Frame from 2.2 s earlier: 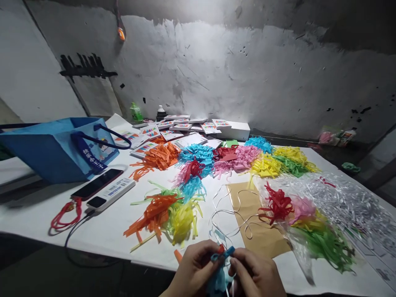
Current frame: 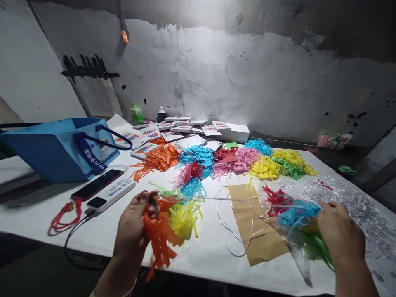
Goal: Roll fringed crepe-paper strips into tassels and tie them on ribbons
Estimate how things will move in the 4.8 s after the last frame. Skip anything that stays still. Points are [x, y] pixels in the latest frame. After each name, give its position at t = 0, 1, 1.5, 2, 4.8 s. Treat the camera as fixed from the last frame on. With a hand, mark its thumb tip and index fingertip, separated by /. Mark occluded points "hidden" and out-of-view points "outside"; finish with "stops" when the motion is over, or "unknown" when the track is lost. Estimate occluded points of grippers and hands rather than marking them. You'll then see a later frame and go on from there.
orange paper tassel: [160, 235] [195, 277] [195, 276] [205, 264] [254, 201]
orange paper tassel: [162, 204] [162, 204] [162, 204] [162, 204] [131, 212]
white ribbon: [234, 216] [236, 231] [235, 232] [229, 233] hidden
left hand: [157, 193]/[155, 196] [215, 246]/[211, 236] [214, 259]/[217, 250] [192, 214]/[192, 222] [132, 190]/[136, 189]

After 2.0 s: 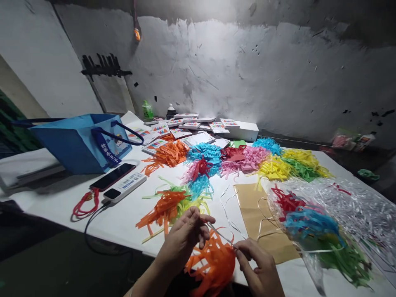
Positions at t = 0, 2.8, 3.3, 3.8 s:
orange paper tassel: [213, 262] [277, 208] stops
orange paper tassel: [162, 208] [146, 207] [134, 206] [134, 206]
green paper tassel: [181, 198] [181, 198] [173, 210] [195, 238]
white ribbon: [238, 233] hidden hidden [219, 206]
left hand: [201, 211]/[201, 219] [143, 184]/[147, 183] [179, 193]/[181, 194] [199, 240]/[204, 244]

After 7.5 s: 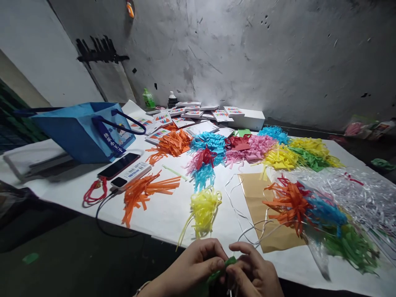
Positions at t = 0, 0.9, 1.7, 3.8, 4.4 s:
green paper tassel: [223, 271] [280, 213] [282, 224] stops
yellow paper tassel: [204, 210] [204, 210] [211, 229] [210, 243] [211, 243]
left hand: [227, 261]/[226, 266] [200, 214]/[201, 219] [214, 214]/[216, 219] [215, 240]/[221, 244] [217, 245]/[221, 248]

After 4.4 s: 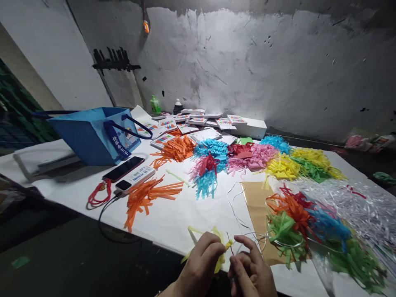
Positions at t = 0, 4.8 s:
orange paper tassel: [147, 196] [211, 245]
yellow paper tassel: [215, 252] [275, 216]
pink paper tassel: [197, 169] [218, 257]
white ribbon: [246, 231] [233, 212]
left hand: [221, 253]/[225, 258] [228, 238]/[226, 249]
right hand: [232, 253]/[233, 239] [228, 238]/[227, 245]

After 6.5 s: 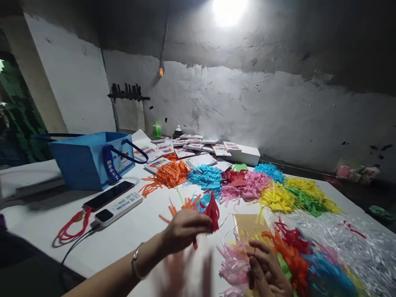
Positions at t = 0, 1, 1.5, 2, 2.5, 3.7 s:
orange paper tassel: [186, 214] outside outside stops
red paper tassel: [212, 213] outside outside stops
left hand: [208, 228]/[210, 231] outside/[209, 290] outside unknown

